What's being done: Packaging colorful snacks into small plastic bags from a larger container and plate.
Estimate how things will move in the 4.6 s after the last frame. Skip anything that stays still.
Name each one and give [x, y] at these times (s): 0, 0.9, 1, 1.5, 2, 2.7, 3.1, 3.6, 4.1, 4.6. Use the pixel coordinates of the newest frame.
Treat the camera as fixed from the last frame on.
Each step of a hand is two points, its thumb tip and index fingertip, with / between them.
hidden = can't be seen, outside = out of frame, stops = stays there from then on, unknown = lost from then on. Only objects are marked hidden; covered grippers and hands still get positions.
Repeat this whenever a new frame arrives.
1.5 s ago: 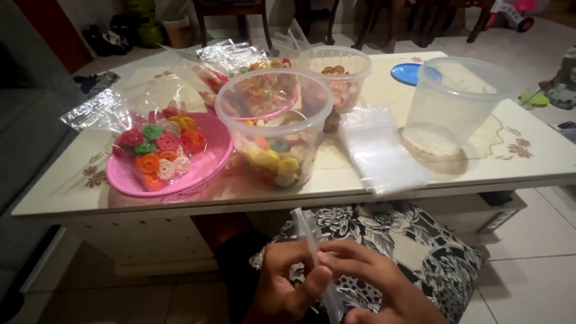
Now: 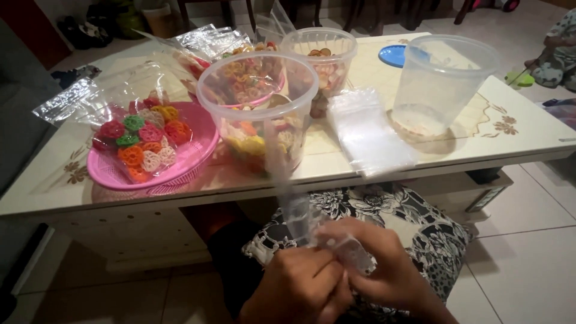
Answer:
small clear zip bag: [299, 202] [315, 220] [314, 215] [333, 225] [324, 218] [274, 232] [277, 226] [300, 208] [260, 196] [173, 199]
left hand: [345, 276]/[334, 282] [340, 275]/[327, 288] [342, 270]/[327, 284] [255, 189]/[231, 162] [220, 201]/[231, 208] [246, 270]/[197, 166] [259, 244]/[228, 156] [319, 227]/[312, 191] [275, 236]/[282, 186] [215, 205]/[201, 181]
right hand: [334, 259]/[319, 233] [320, 246]/[330, 251] [321, 243]/[319, 221] [354, 233]/[345, 195] [357, 229]/[332, 202] [313, 249]/[298, 214] [322, 231]/[316, 222] [346, 223]/[331, 214] [276, 212]/[274, 196] [280, 126]/[250, 111]

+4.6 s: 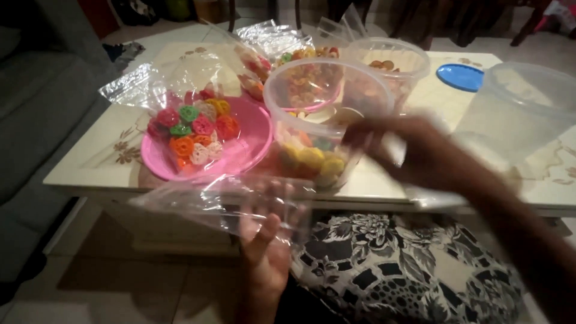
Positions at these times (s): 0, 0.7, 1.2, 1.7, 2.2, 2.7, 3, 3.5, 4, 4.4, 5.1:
small clear zip bag: [232, 205] [193, 229] [210, 221] [209, 223] [222, 223] [229, 226] [230, 216] [242, 213] [247, 208] [243, 213] [255, 212]
white plastic spoon: [337, 117] [316, 104] [313, 108] [320, 98] [344, 97] [315, 179] [303, 157] [357, 120] [326, 110] [321, 104] [325, 176]
yellow and red lattice snack pair: hidden hidden hidden [292, 100] [314, 93] [282, 197] [234, 218] [213, 232] [216, 227] [213, 232] [234, 233]
yellow lattice snack: hidden hidden hidden hidden hidden hidden hidden hidden [305, 116] [293, 109] [298, 189]
left hand: [276, 220]/[259, 188] [244, 220]/[211, 188] [246, 224]/[223, 184] [241, 223]/[218, 186] [246, 226]/[230, 183] [253, 223]/[243, 184] [235, 217]/[240, 188] [245, 225]/[255, 184] [249, 223]/[259, 186] [245, 219]/[252, 188] [251, 220]/[266, 185]
right hand: [362, 147]/[334, 128] [354, 88]/[337, 90] [338, 83]/[324, 96] [366, 79]/[347, 85] [415, 80]/[395, 75] [398, 148]/[349, 159] [393, 133]/[352, 141] [385, 94]/[373, 104] [366, 81]/[349, 89] [371, 83]/[351, 85] [421, 138]/[358, 148]

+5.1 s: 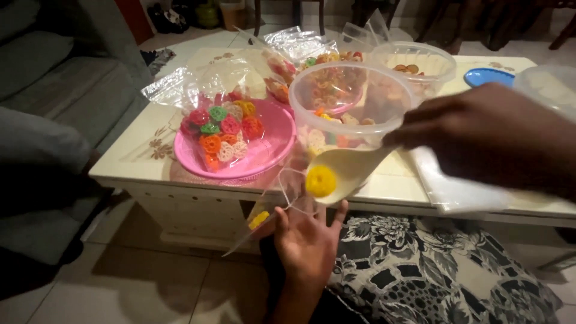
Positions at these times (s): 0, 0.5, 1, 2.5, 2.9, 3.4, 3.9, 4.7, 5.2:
white plastic spoon: [347, 169] [373, 98] [345, 114] [359, 105] [336, 103] [334, 109] [344, 110] [341, 155] [364, 97]
yellow and red lattice snack pair: [259, 221] [249, 232] [239, 231] [249, 234] [243, 231] [239, 232] [244, 232] [242, 235] [238, 235]
yellow lattice snack: [320, 181] [258, 217] [248, 213] hidden hidden hidden hidden hidden hidden
red lattice snack clump: hidden hidden hidden hidden [309, 107] [309, 108] [314, 109] [309, 179] [261, 213]
left hand: [275, 209]/[289, 178] [268, 206]/[296, 179] [261, 206]/[286, 182] [269, 206]/[297, 182] [263, 207]/[291, 181] [260, 208]/[287, 183] [269, 207]/[295, 184] [276, 204]/[287, 172] [273, 206]/[289, 169]
right hand: [442, 134]/[379, 143] [421, 78]/[407, 81] [379, 92]/[366, 99] [394, 78]/[396, 86] [366, 81]/[350, 90] [369, 88]/[356, 96] [397, 93]/[376, 95] [430, 138]/[387, 137] [410, 93]/[391, 79]

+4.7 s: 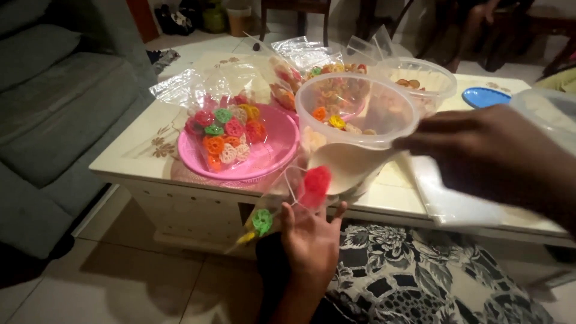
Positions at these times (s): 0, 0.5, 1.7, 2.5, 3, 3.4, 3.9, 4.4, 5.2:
small clear zip bag: [284, 202] [286, 206] [404, 192] [365, 222] [361, 217] [352, 210] [349, 213] [348, 210] [344, 206]
white plastic spoon: [351, 164] [374, 109] [372, 128] stops
green lattice snack: [262, 221] [258, 231] hidden [390, 243] [377, 237] [368, 233] [363, 224] [360, 228] [349, 232]
red lattice snack clump: [316, 185] [266, 217] [402, 204] [370, 226] [361, 218] [351, 210] [346, 209] [343, 207] [344, 199]
left hand: [282, 209]/[292, 178] [280, 211]/[295, 175] [382, 246]/[348, 196] [377, 243]/[379, 215] [376, 243]/[371, 225] [367, 231]/[363, 210] [369, 235]/[360, 212] [352, 219]/[360, 216] [355, 218]/[353, 207]
right hand: [436, 152]/[394, 149] [417, 108]/[399, 93] [426, 168]/[442, 164] [395, 225]/[374, 194] [377, 245]/[377, 234] [369, 248]/[364, 218] [368, 236]/[367, 217] [369, 248]/[372, 232] [363, 253]/[358, 237]

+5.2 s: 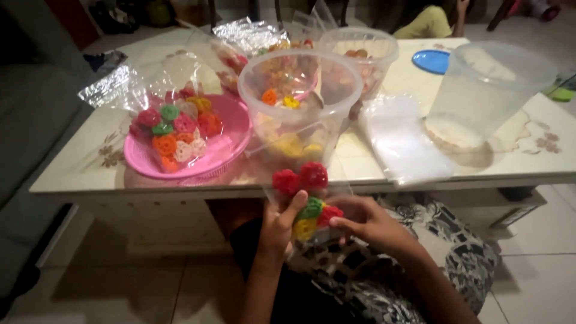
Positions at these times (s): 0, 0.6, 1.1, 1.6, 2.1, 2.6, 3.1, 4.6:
small clear zip bag: [302, 184] [308, 184] [312, 191] [311, 194] [326, 195] [343, 190] [337, 196] [335, 196]
green lattice snack: [311, 209] [305, 197] [312, 199] [312, 202] [326, 209] [328, 204] [324, 209] [324, 214]
red lattice snack clump: [301, 178] [314, 182] [321, 189] [323, 192] [336, 193] [357, 192] [353, 197] [343, 199]
left hand: [314, 195]/[311, 184] [324, 204]/[325, 193] [310, 203]/[319, 188] [308, 200]/[318, 195] [320, 204]/[336, 193] [345, 206]/[351, 195] [342, 210]/[341, 193] [345, 213]/[342, 186]
right hand: [326, 227]/[322, 213] [333, 216]/[327, 208] [335, 215]/[326, 210] [332, 219]/[330, 216] [340, 217]/[336, 211] [345, 215]/[337, 207] [351, 211]/[344, 208] [363, 202]/[369, 206]

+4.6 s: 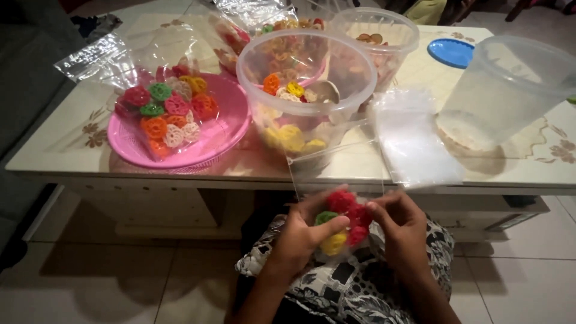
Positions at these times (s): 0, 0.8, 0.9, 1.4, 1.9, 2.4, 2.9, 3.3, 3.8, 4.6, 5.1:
small clear zip bag: [338, 200] [326, 201] [320, 198] [312, 196] [313, 200] [307, 200] [303, 197] [304, 190] [296, 213] [266, 198] [289, 203]
white plastic spoon: [324, 92] [324, 92] [324, 92] [324, 92] [324, 92] [324, 92] [324, 92] [324, 92] [324, 92] [328, 92] [299, 79]
green lattice snack: [325, 219] [316, 218] [310, 215] [308, 213] [327, 221] [314, 210] [307, 208] [310, 203] [298, 239] [257, 236] [272, 238]
red lattice snack clump: [347, 204] [336, 205] [330, 201] [325, 195] [338, 202] [329, 199] [323, 194] [320, 188] [310, 222] hidden hidden
left hand: [348, 222]/[347, 190] [338, 216]/[348, 192] [332, 216]/[343, 191] [327, 208]/[323, 183] [356, 223]/[334, 183] [347, 209]/[337, 193] [338, 205]/[325, 189] [332, 203]/[334, 183] [261, 204]/[305, 159] [283, 226]/[254, 163] [303, 242]/[281, 166]
right hand: [367, 208]/[374, 212] [364, 213]/[359, 211] [355, 220]/[349, 221] [347, 227]/[345, 199] [350, 223]/[352, 218] [340, 229]/[341, 214] [337, 225]/[339, 205] [351, 212]/[370, 171] [333, 244]/[328, 243] [349, 85]/[335, 66] [360, 81]/[339, 62]

